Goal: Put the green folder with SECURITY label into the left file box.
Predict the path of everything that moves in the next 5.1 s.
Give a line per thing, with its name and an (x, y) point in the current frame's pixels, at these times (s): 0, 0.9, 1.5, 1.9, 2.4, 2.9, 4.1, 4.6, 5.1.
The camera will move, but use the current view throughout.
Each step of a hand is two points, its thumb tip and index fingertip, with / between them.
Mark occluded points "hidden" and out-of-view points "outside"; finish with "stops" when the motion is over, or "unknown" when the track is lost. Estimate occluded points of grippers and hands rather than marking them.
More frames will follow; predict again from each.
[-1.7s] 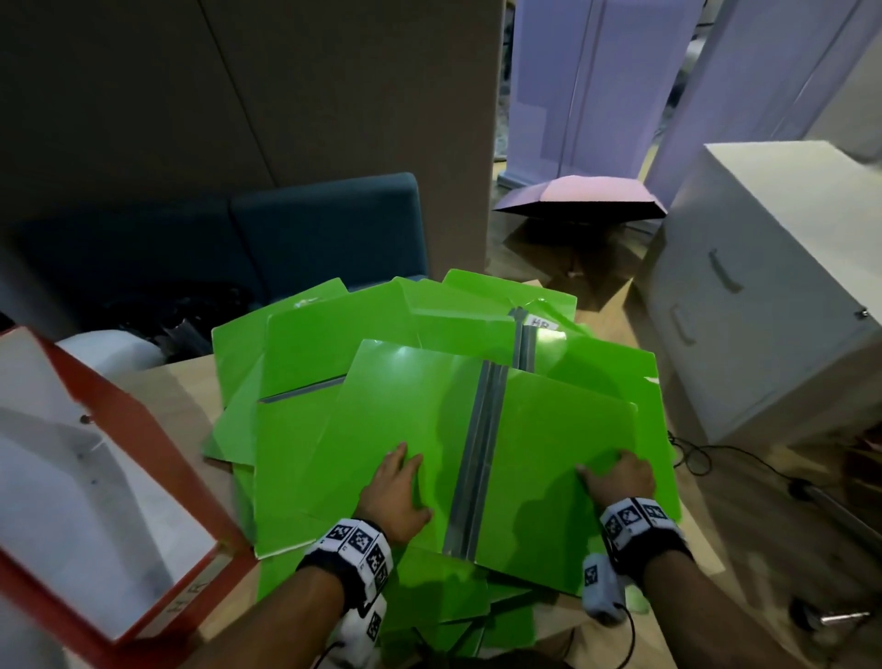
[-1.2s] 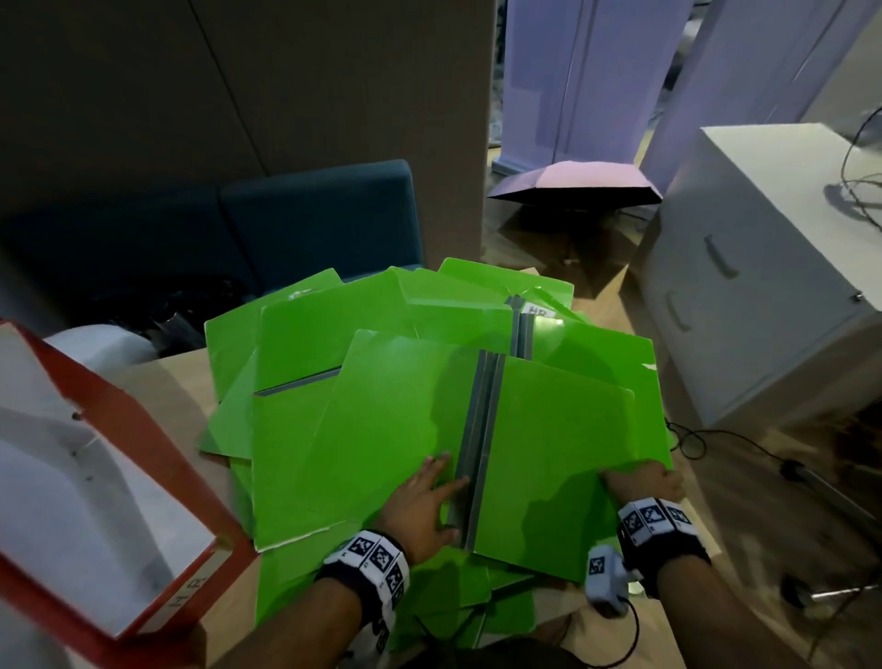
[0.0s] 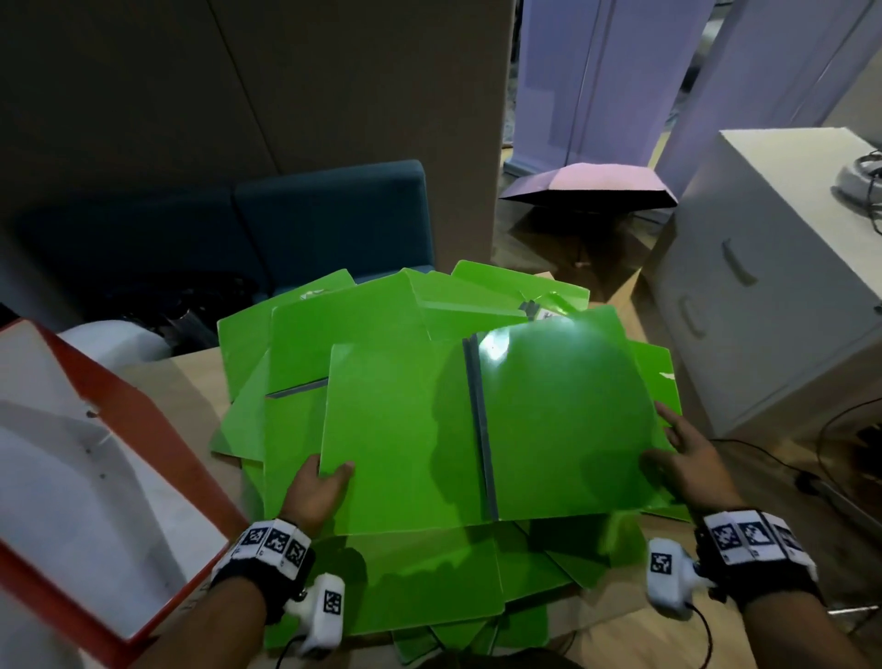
green folder with red SECURITY label: (485, 428) (436, 414) (451, 391) (452, 446) (327, 376) outside outside outside outside
left hand: (353, 466)/(321, 458) (360, 418)/(379, 428) (387, 430)/(385, 388) (408, 386)/(410, 345) (195, 376)/(102, 354) outside outside outside outside
right hand: (641, 453)/(655, 404) (469, 501)/(448, 436) (460, 452)/(454, 378) (415, 365)/(428, 361) (381, 244)/(382, 270) outside outside outside outside

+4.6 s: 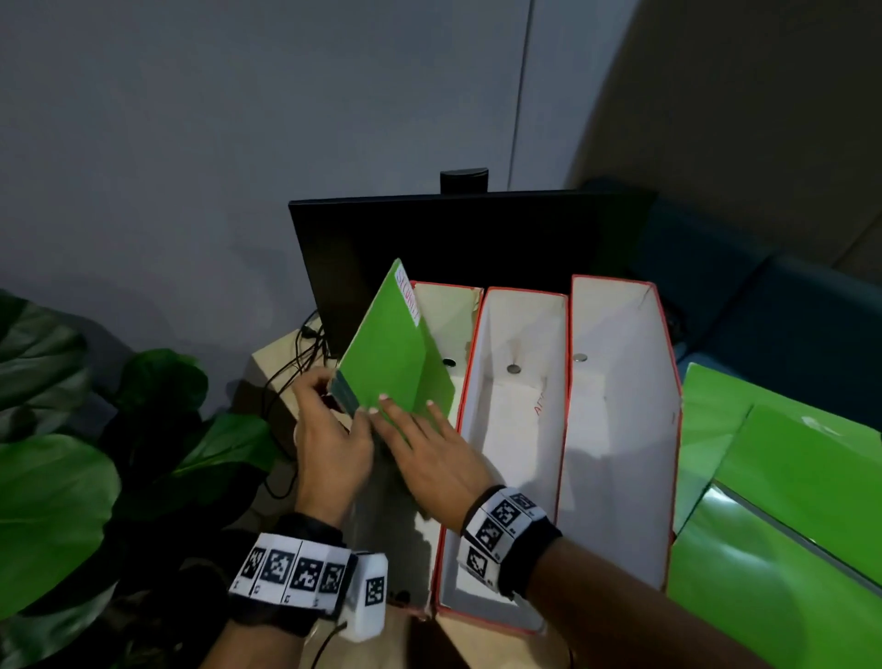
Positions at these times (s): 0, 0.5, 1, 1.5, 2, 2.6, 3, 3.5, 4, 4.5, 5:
green folder with red SECURITY label: (393, 361) (377, 379) (377, 379) hidden hidden hidden hidden hidden hidden hidden hidden
green folder with black SECURITY label: (792, 531) (792, 531) (792, 531) outside outside outside outside outside outside outside outside
left hand: (364, 410)/(337, 371) (412, 410)/(342, 382) (845, 666)/outside outside outside outside/(802, 626) outside/(867, 600) outside outside outside outside
right hand: (410, 460)/(381, 410) (522, 475)/(497, 462) outside outside outside outside outside outside outside outside outside

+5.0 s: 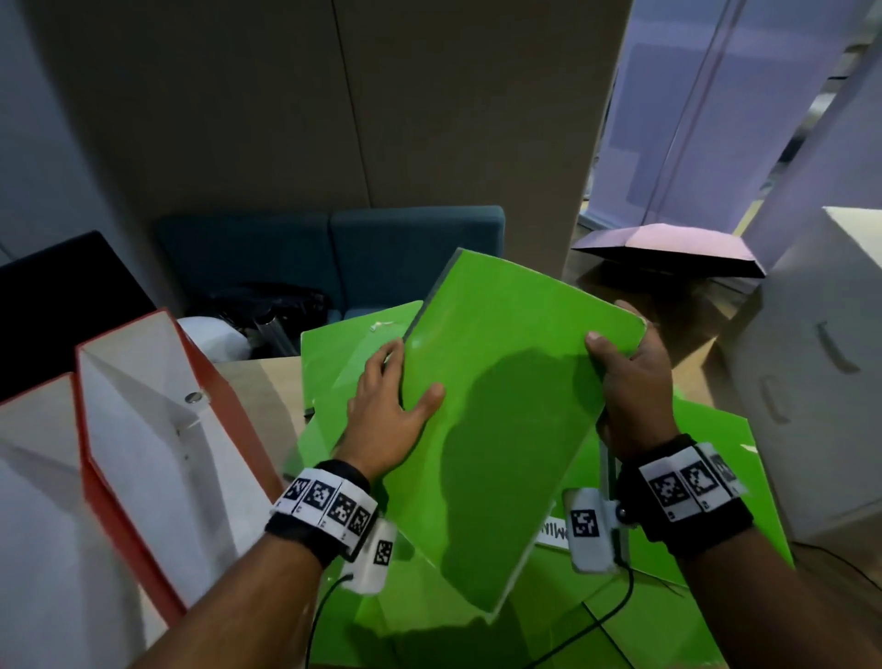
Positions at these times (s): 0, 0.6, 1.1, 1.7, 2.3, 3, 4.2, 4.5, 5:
green folder with black SECURITY label: (503, 414) (516, 380) (501, 388) (511, 348) (475, 323) (350, 280) outside outside outside
left hand: (445, 384)/(406, 339) (389, 430)/(406, 394) (388, 395)/(396, 402) (422, 388)/(384, 389) (383, 364)/(339, 300) (307, 356)/(290, 338) outside outside outside
right hand: (588, 335)/(606, 308) (627, 317)/(656, 296) (593, 349)/(592, 345) (631, 345)/(624, 334) (589, 367)/(602, 347) (405, 362)/(442, 337) outside outside outside

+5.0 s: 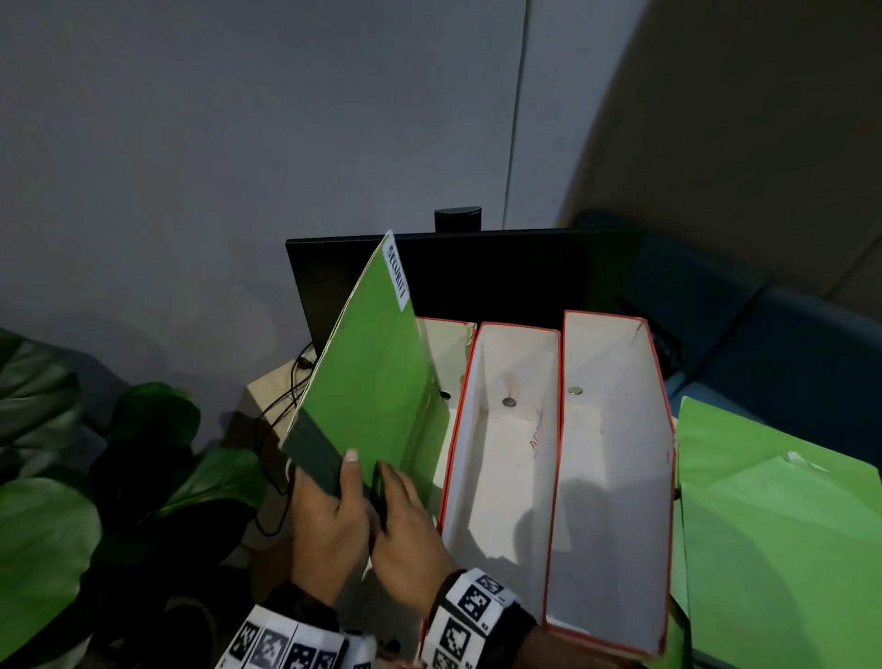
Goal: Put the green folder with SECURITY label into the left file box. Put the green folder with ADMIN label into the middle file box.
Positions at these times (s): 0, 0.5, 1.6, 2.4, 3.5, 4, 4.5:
green folder with black SECURITY label: (369, 379) (380, 412) hidden hidden hidden hidden hidden
left hand: (353, 453)/(351, 458) (312, 457)/(297, 396) outside outside outside outside outside
right hand: (358, 497)/(378, 451) (358, 484)/(383, 458) outside outside outside unknown

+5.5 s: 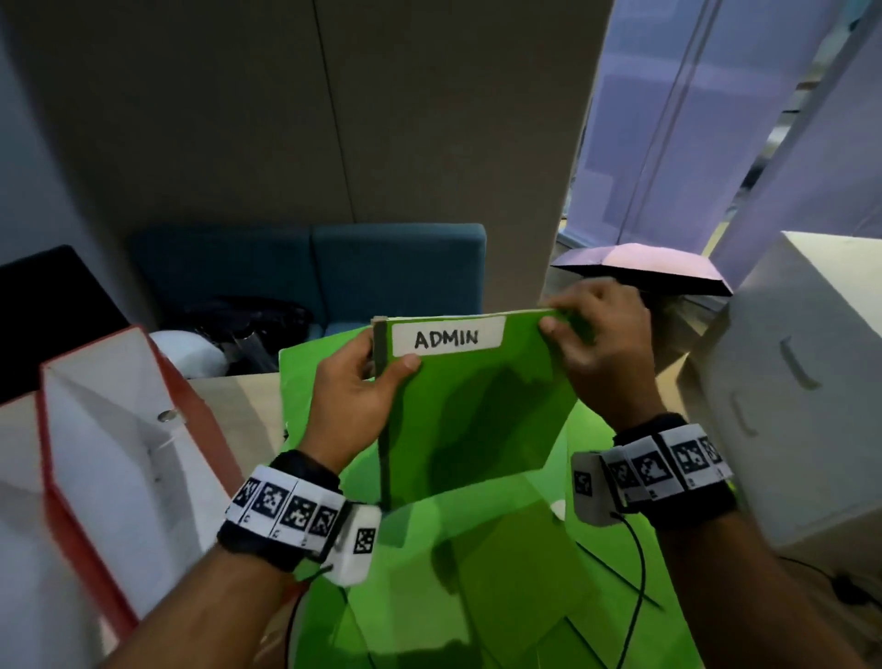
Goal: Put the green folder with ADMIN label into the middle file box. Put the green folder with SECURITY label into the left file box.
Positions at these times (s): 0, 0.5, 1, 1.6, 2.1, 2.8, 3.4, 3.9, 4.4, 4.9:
green folder with ADMIN label: (469, 407) (318, 348) outside outside outside (0, 529) outside stops
green folder with red SECURITY label: (400, 538) (400, 538) (400, 538) (400, 538) (400, 538) (400, 538) (400, 538) (420, 486) (431, 480) (431, 452)
left hand: (419, 351)/(408, 329) (190, 360)/(178, 327) outside outside outside outside (238, 483)/(269, 452) (400, 493)/(405, 468) (426, 516)/(414, 467) (424, 417)/(408, 421)
right hand: (547, 318)/(548, 298) (385, 265)/(397, 262) outside outside (14, 622)/outside outside (363, 447)/(348, 432) (535, 474)/(525, 461) (518, 488)/(521, 461) (520, 411)/(492, 375)

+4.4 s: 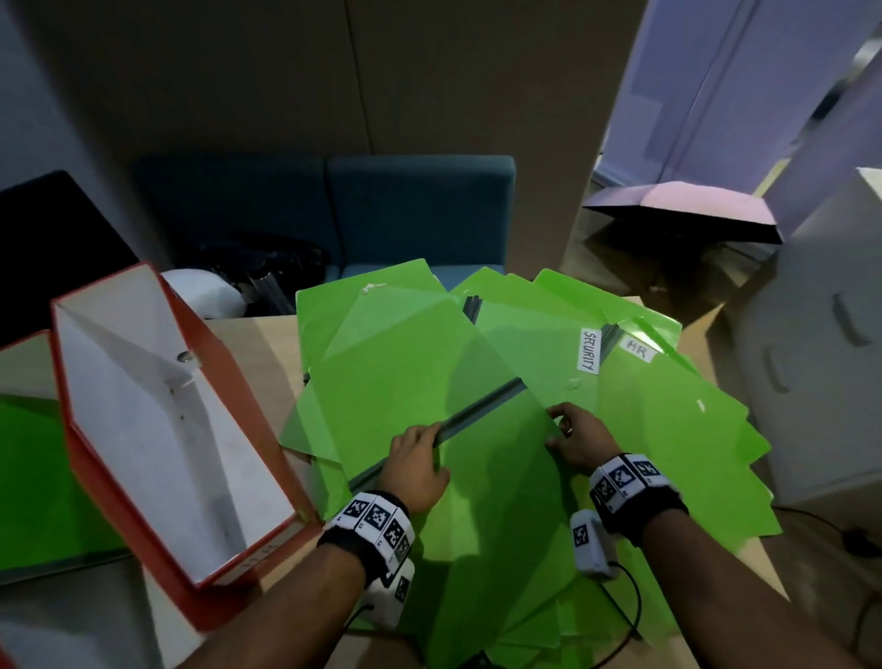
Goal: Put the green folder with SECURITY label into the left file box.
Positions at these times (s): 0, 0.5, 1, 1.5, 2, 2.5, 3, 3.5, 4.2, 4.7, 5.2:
green folder with red SECURITY label: (455, 430) (459, 406) (450, 340) (414, 367) (440, 360) (467, 396) (512, 323) (505, 329) (256, 312) outside outside
left hand: (449, 466)/(437, 416) (451, 369)/(434, 372) (373, 299)/(348, 258) (399, 332)/(364, 294) (403, 367)/(378, 327) (418, 392)/(395, 355) (394, 360)/(376, 378) (411, 332)/(421, 334) (200, 358)/(212, 348) outside unknown
right hand: (545, 441)/(549, 414) (556, 365)/(528, 325) (564, 298)/(503, 279) (504, 398)/(470, 387) (479, 468)/(468, 440) (581, 441)/(612, 410) (631, 385)/(667, 346) (573, 364)/(607, 319) (394, 298)/(406, 255) outside outside

